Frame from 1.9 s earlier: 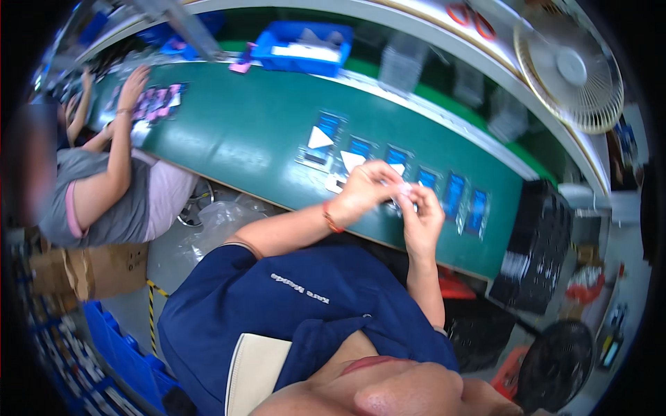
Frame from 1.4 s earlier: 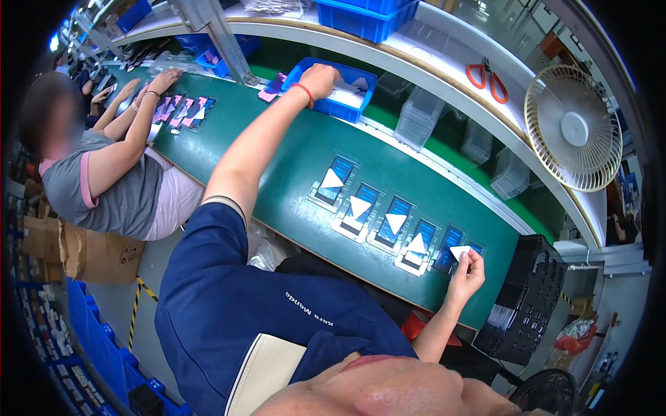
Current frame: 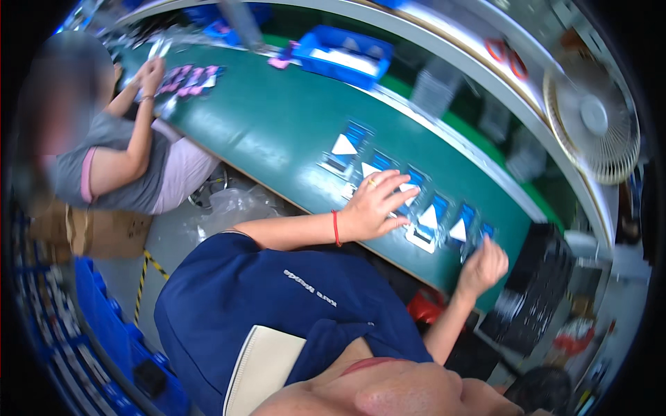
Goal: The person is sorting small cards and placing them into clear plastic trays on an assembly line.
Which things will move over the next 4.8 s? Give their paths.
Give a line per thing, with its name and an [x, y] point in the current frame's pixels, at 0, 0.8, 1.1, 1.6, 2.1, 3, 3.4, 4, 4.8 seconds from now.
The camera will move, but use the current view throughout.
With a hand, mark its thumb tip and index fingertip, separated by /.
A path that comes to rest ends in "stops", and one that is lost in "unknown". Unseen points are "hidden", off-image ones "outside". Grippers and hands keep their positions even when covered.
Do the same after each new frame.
white triangular pick: [486, 241] hidden hidden hidden [397, 186] stops
pink adhesive card: hidden hidden hidden hidden hidden hidden [213, 117] [273, 118] [269, 108]
pink adhesive card: [283, 55] [283, 55] [283, 55] [300, 57] [279, 49] [227, 129] [212, 135] [230, 134] [269, 143]
left hand: [405, 220]/[416, 189] [337, 167]/[331, 126] [306, 128]/[301, 97] [306, 63]/[283, 53] [284, 57]/[279, 57] [227, 128]/[236, 124] [213, 135]/[218, 130] [228, 133]/[237, 127] [275, 140]/[278, 133]
right hand: [485, 245]/[486, 237] [386, 221]/[405, 183] unknown

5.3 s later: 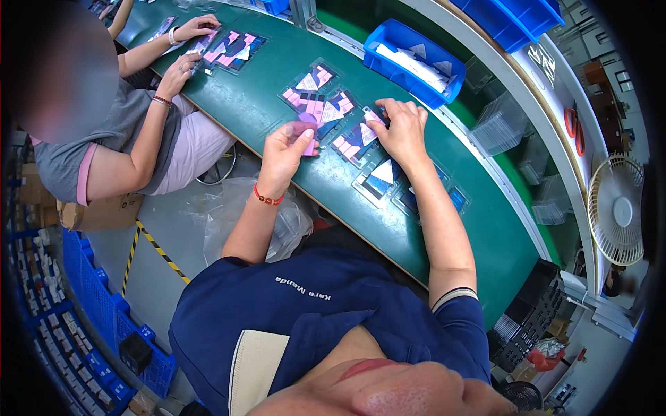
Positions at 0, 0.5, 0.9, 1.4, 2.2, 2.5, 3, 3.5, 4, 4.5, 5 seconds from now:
white triangular pick: [446, 214] [446, 214] [446, 214] [446, 214] [423, 198] [418, 194] [446, 212] [446, 212] hidden hidden hidden
pink adhesive card: [308, 127] [393, 160] [387, 169] [391, 164] [382, 172] stops
pink adhesive card: hidden hidden hidden hidden hidden outside [369, 117] [475, 233] [431, 201] [420, 185] [422, 191]
left hand: [309, 129]/[313, 126] [341, 143]/[333, 124] [349, 144]/[340, 120] [318, 93]/[312, 79] outside outside [347, 123]/[347, 120] outside outside outside [238, 6]/[239, 7]
right hand: [373, 123]/[382, 103] [399, 153]/[407, 133] [396, 163]/[416, 139] [360, 199]/[389, 160] [414, 202]/[429, 189] [417, 195]/[427, 185] [381, 164]/[398, 137] [472, 231]/[503, 219] [421, 202]/[463, 184] [412, 194]/[452, 176] [420, 204]/[453, 184]

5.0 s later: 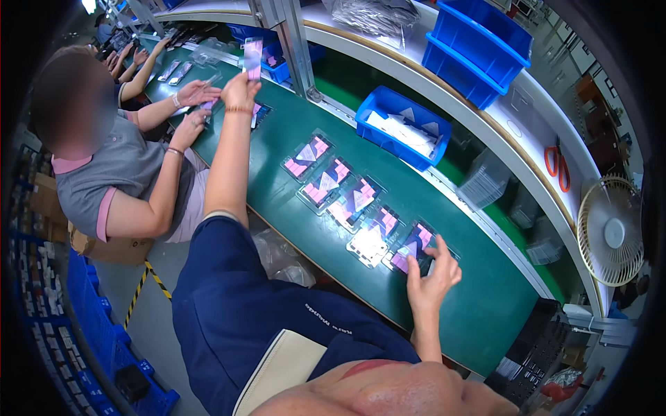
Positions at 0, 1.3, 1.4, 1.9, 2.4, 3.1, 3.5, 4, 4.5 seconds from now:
white triangular pick: [409, 247] [409, 247] [405, 244] [362, 202] [350, 187] hidden hidden hidden hidden
pink adhesive card: [354, 202] [351, 196] [351, 193] [294, 153] stops
pink adhesive card: [375, 235] [386, 217] [384, 214] [322, 170] stops
pink adhesive card: [412, 248] [412, 244] [410, 240] [367, 197] [352, 181] [347, 175] [354, 181] stops
pink adhesive card: [253, 59] [441, 255] [439, 251] [395, 205] [381, 199] [376, 191] [374, 192] [372, 194] [369, 195]
clear tray with blue card: [355, 203] [353, 198] [353, 195] [295, 154] stops
clear tray with blue card: [375, 235] [388, 222] [386, 220] [317, 175] stops
clear tray with blue card: [412, 249] [413, 249] [410, 244] [367, 201] [353, 184] [349, 177] [343, 177] stops
clear tray with blue card: hidden [442, 257] [440, 253] [395, 207] [381, 201] [376, 191] [369, 195] stops
large black plastic tray: [536, 352] [536, 352] [536, 352] [536, 352] [536, 352] [533, 360] [535, 391] outside [446, 411]
left hand: [246, 71]/[247, 72] [396, 251]/[390, 216] [394, 247]/[388, 212] [366, 234]/[359, 207] [373, 235]/[367, 204] [386, 213]/[407, 191] [457, 265]/[477, 255] [446, 260]/[460, 251] [446, 257]/[453, 248]
right hand: [410, 260]/[440, 238] [395, 285]/[419, 250] [393, 278]/[415, 245] [357, 232]/[376, 201] [368, 236]/[390, 201] [519, 352]/[528, 353] [512, 394]/[521, 398] [466, 396]/[467, 406] [471, 396]/[467, 405]

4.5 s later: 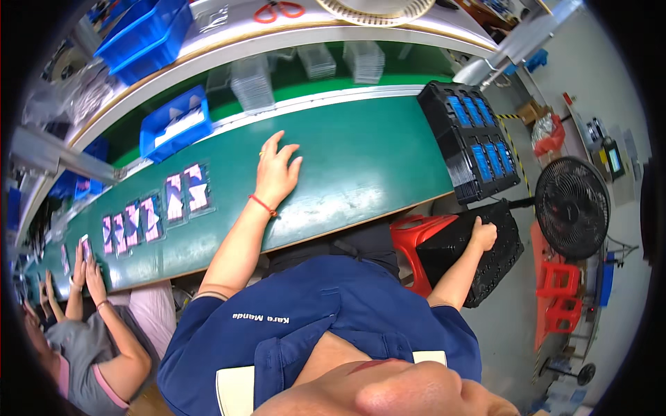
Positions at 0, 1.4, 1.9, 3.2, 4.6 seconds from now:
clear plastic tray: hidden hidden [307, 99] [393, 140] [404, 145]
clear plastic tray: hidden hidden hidden [321, 157] [378, 155]
left hand: [297, 160]/[294, 148] [309, 154]/[306, 149] [298, 140]/[295, 136] [315, 156]/[310, 163] [283, 170]/[286, 169]
right hand: [478, 218]/[485, 227] [314, 67]/[338, 48] [312, 119]/[316, 91] [386, 158]/[402, 138] [284, 174]/[292, 141]

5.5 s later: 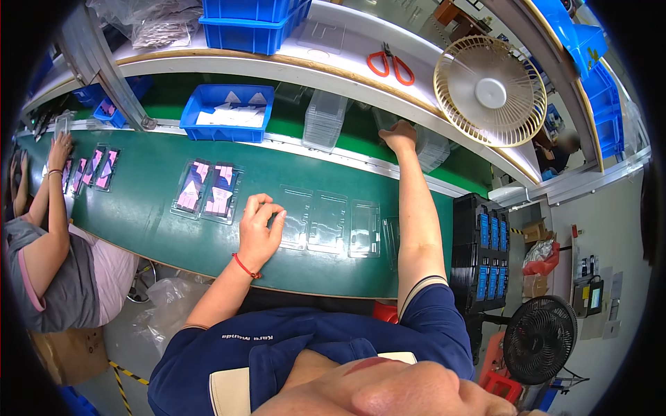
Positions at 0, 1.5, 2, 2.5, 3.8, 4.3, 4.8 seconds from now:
left hand: [282, 215]/[279, 210] [302, 231]/[302, 218] [285, 220]/[286, 216] stops
right hand: [380, 134]/[392, 132] [413, 236]/[436, 231] [500, 269]/[504, 271] [486, 267]/[494, 270] [491, 224]/[506, 227] [484, 217]/[500, 226] [478, 214]/[497, 222]

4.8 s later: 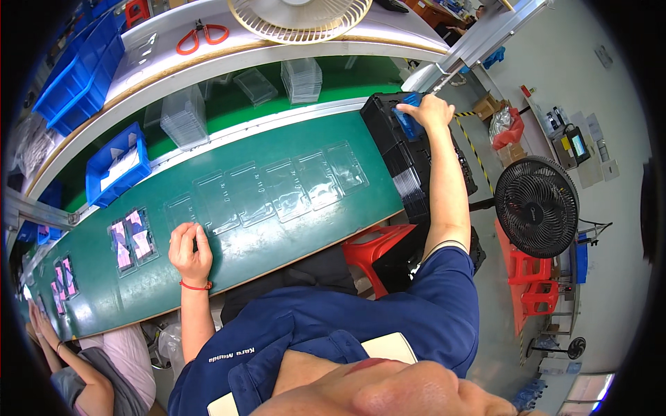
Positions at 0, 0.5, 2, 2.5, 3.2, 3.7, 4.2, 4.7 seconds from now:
blue printed card: hidden hidden [215, 196] [204, 206] stops
blue printed card: hidden hidden [183, 247] [223, 218] [239, 196] stops
blue printed card: hidden hidden [182, 244] [212, 228] [287, 184] [286, 189] [285, 194] [285, 194]
blue printed card: hidden hidden [184, 244] [206, 227] [232, 215] [286, 194] [311, 174] [328, 181]
blue printed card: hidden hidden [175, 255] [196, 235] [216, 224] [255, 212] [255, 209] [353, 166]
left hand: [198, 227]/[196, 226] [205, 228]/[203, 228] [202, 254]/[201, 237] [226, 237]/[222, 221] [242, 228]/[240, 208] [275, 224]/[268, 205] [274, 219]/[263, 197] [166, 191]/[159, 177]
right hand: [395, 112]/[422, 109] [388, 114]/[416, 106] [218, 187]/[212, 170] [229, 214]/[216, 185] [285, 186]/[280, 153] [286, 197]/[285, 160] [291, 199]/[299, 179] [354, 168]/[357, 150]

